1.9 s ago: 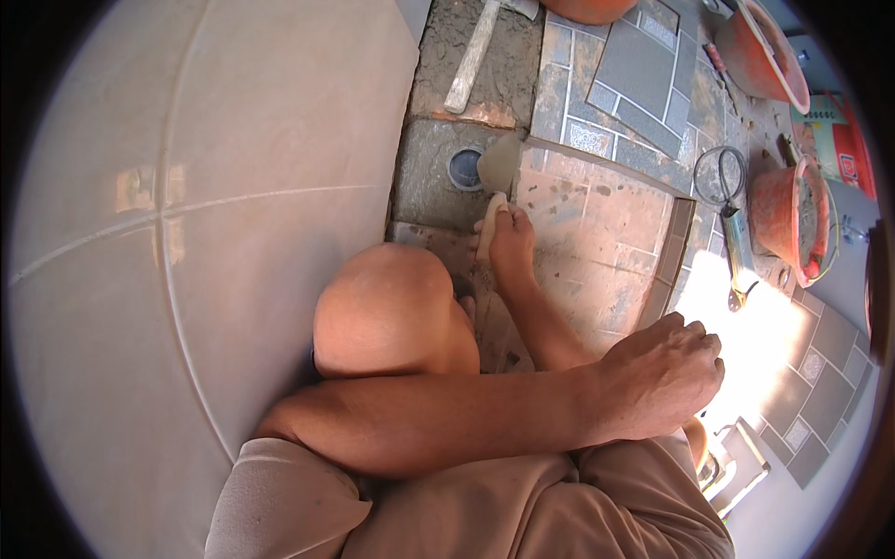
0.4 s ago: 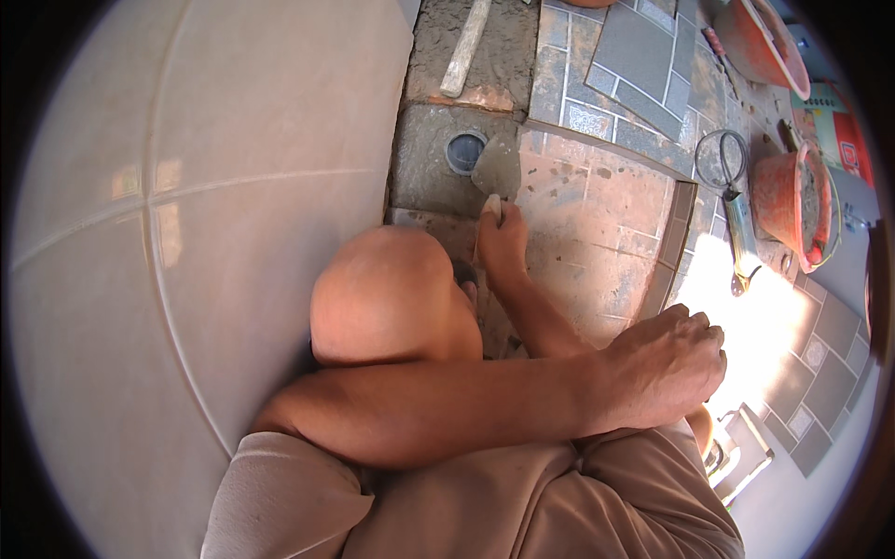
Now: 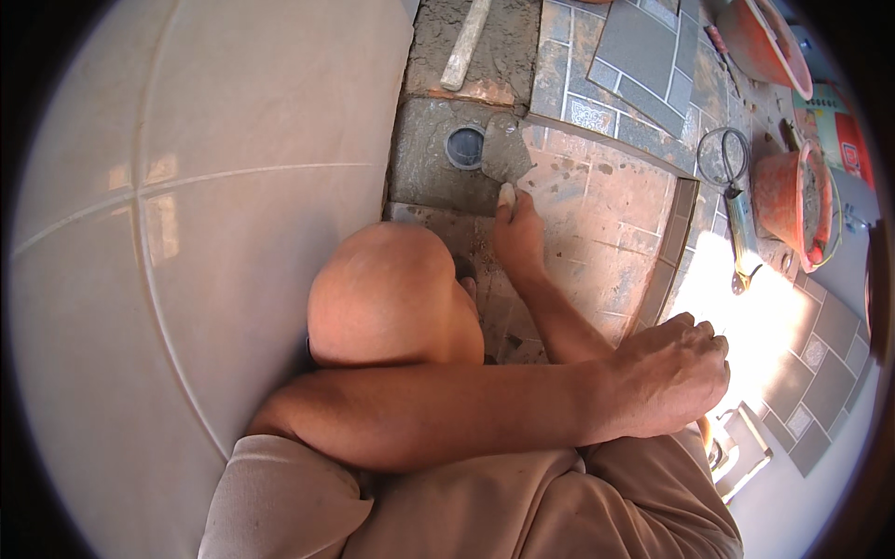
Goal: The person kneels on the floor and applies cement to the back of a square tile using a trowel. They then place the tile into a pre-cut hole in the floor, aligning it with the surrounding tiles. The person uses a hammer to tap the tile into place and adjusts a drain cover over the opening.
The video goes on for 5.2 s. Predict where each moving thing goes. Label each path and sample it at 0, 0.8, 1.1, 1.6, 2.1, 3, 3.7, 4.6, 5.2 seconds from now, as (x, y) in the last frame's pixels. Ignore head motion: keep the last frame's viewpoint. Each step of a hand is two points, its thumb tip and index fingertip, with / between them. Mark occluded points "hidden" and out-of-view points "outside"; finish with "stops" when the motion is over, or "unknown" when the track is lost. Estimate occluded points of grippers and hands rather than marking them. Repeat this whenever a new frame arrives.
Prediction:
wooden-handled trowel with rounded blade: (506, 175) (541, 171) (534, 223) (493, 238) (833, 268) (814, 250) stops
gray tile with square cutout: hidden hidden hidden hidden hidden (699, 362) (752, 377) (722, 202) (671, 167)
left hand: (690, 402)/(687, 391) (681, 404)/(680, 394) (683, 412)/(685, 398) (679, 411)/(678, 402) (695, 341)/(674, 340) (627, 311)/(622, 302) (708, 339)/(696, 333) (722, 189)/(720, 184) (671, 121)/(675, 141)
right hand: (508, 202)/(518, 192) (548, 187)/(550, 187) (540, 245)/(539, 237) (499, 261)/(506, 250) (834, 281)/(822, 280) (672, 346)/(682, 345) (762, 418)/(757, 413) (731, 291)/(748, 270) outside

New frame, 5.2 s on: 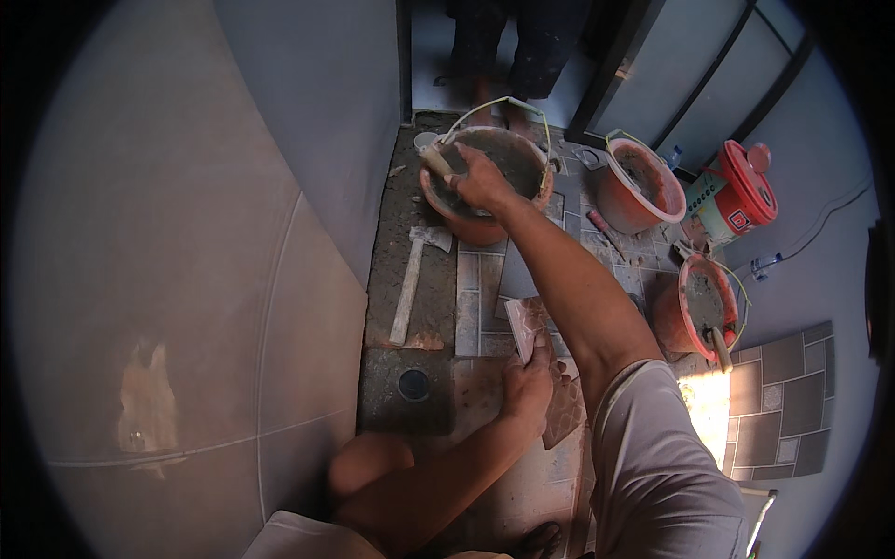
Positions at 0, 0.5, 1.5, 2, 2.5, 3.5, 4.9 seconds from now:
wooden-handled trowel with pointed blade: (447, 173) (475, 181) (484, 185) (477, 187) (510, 172) (506, 264) (590, 266)
gray tile with square cutout: (548, 366) (533, 337) (535, 326) (533, 327) (537, 318) (473, 240) (450, 230)
left hand: (540, 335)/(551, 343) (518, 312)/(524, 322) (523, 304)/(529, 312) (521, 304)/(531, 313) (515, 286)/(521, 295) (412, 221)/(456, 202) (378, 233)/(416, 214)
right hand: (452, 174)/(460, 143) (485, 148)/(496, 134) (499, 178)/(501, 176) (475, 181)/(480, 178) (535, 179)/(530, 191) (539, 320)/(533, 278) (623, 317)/(611, 289)

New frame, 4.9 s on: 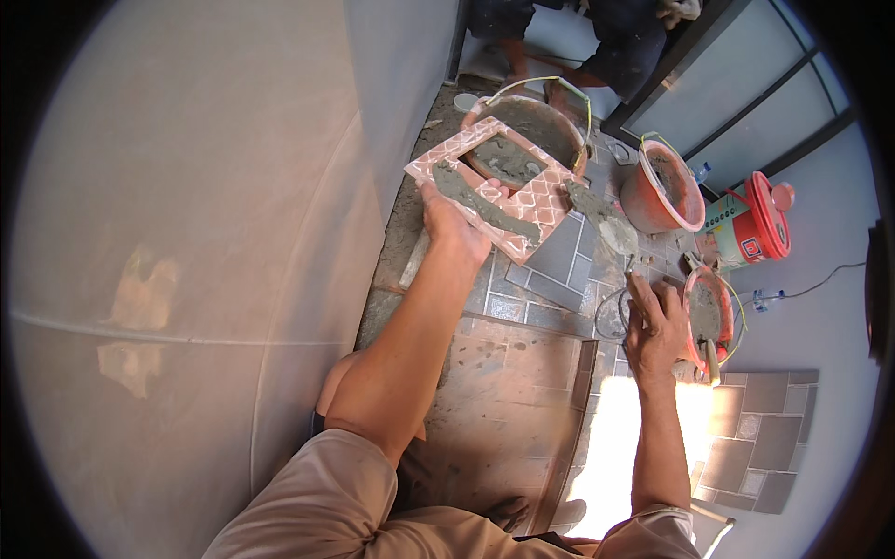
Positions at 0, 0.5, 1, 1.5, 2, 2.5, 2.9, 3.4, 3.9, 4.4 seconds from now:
wooden-handled trowel with pointed blade: (621, 246) (603, 283) (632, 177) (618, 167) (622, 185) (576, 203) (589, 276) (623, 267) (622, 269) (628, 228)
gray tile with square cutout: (495, 189) (493, 185) (547, 214) (551, 222) (548, 221) (541, 225) (520, 213) (512, 205) (508, 204) (529, 210)
left hand: (428, 176)/(464, 168) (421, 184)/(463, 171) (470, 172)/(523, 183) (480, 176)/(531, 192) (474, 178)/(524, 191) (478, 177)/(526, 186) (451, 179)/(497, 180) (443, 175)/(481, 177) (445, 176)/(488, 178) (455, 182)/(506, 184)
right hand: (639, 305)/(634, 274) (623, 337)/(620, 309) (649, 239)/(645, 201) (648, 219)/(635, 187) (651, 234)/(639, 205) (616, 261)/(598, 224) (622, 321)/(607, 292) (639, 329)/(634, 293) (641, 319)/(634, 288) (646, 289)/(641, 254)

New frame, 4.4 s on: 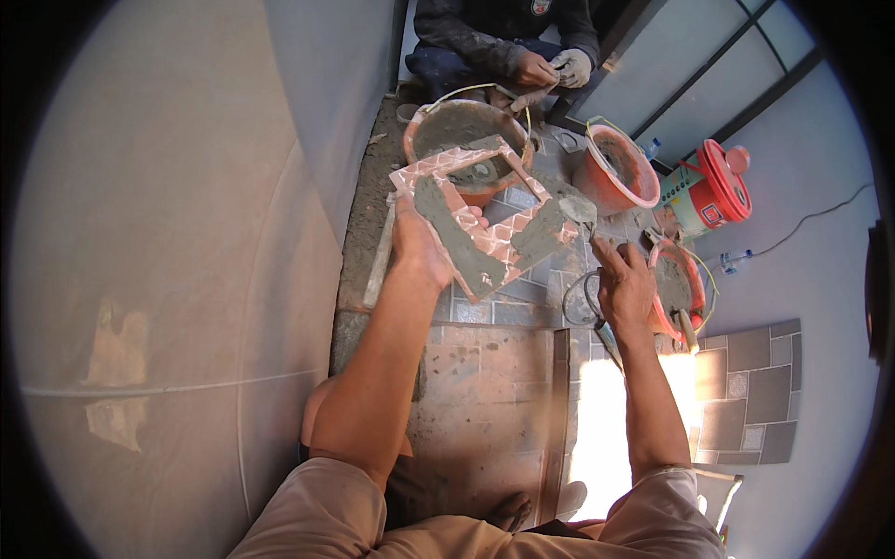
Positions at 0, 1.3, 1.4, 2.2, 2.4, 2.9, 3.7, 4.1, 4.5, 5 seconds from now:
wooden-handled trowel with pointed blade: (583, 218) (490, 183) stops
gray tile with square cutout: (482, 215) (560, 262) (567, 291) (484, 362) (452, 377) (395, 368) (413, 373) (416, 383) (408, 393) (389, 368)
left hand: (405, 197)/(456, 192) (570, 256)/(572, 269) (579, 268)/(575, 276) (399, 415)/(397, 422) (404, 429)/(409, 433) (365, 407)/(363, 412) (370, 406)/(366, 412) (369, 402)/(365, 406) (355, 408)/(351, 406) (349, 410)/(345, 409)
right hand: (609, 274)/(600, 241) (585, 308)/(596, 303) (594, 311)/(604, 309) (535, 347)/(538, 358) (497, 373)/(499, 381) (437, 371)/(441, 379) (464, 381)/(465, 380) (476, 386)/(477, 382) (460, 414)/(457, 407) (432, 406)/(428, 399)

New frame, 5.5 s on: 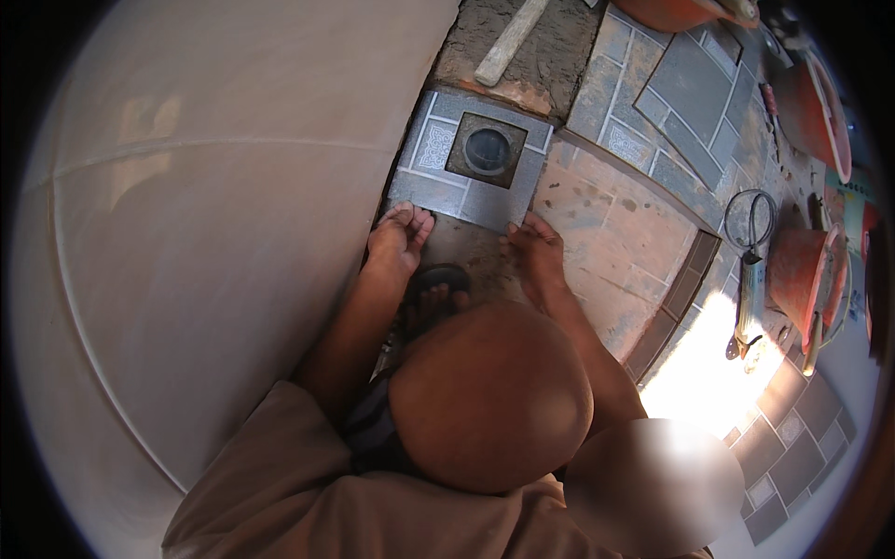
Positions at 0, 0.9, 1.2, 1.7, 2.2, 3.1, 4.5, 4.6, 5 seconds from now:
left hand: (407, 204)/(406, 202) (405, 203)/(408, 201) (408, 204)/(411, 202) (421, 199)/(423, 203) (421, 198)/(421, 203) (446, 211)/(450, 188) (456, 224)/(468, 179) stops
right hand: (511, 227)/(510, 217) (511, 222)/(514, 220) (512, 218)/(523, 222) (520, 207)/(525, 213) (527, 204)/(527, 200) (528, 186)/(539, 165) (503, 198)/(531, 179) (504, 196)/(532, 179) (500, 206)/(530, 180)

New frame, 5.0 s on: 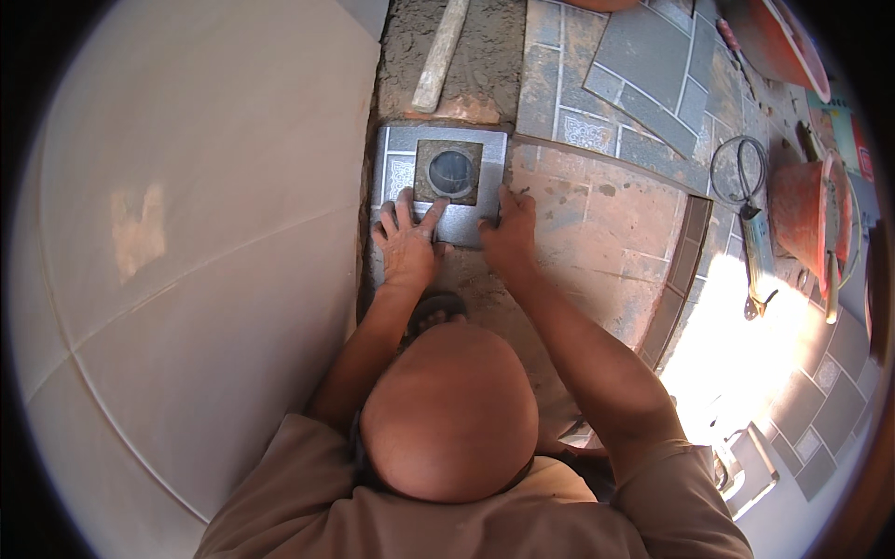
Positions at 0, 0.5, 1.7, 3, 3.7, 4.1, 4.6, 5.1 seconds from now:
wooden-handled trowel with rounded blade: (832, 277) (832, 277) (832, 277) (785, 247) (517, 206) (506, 241) (500, 199) (487, 270)
gray tile with square cutout: (439, 183) (440, 185) (352, 319) (305, 550) (302, 547) (301, 554) hidden hidden
left hand: (443, 249)/(444, 202) (440, 254)/(444, 210) (393, 241)/(441, 228) (285, 491)/(409, 457) (285, 485)/(399, 438) (275, 493)/(387, 432) unknown
right hand: (479, 222)/(504, 189) (481, 211)/(503, 198) (580, 426)/(583, 427) (777, 284)/(774, 274) (528, 190)/(517, 204) (516, 225)/(510, 241) (507, 194)/(508, 208) (490, 280)/(484, 295)

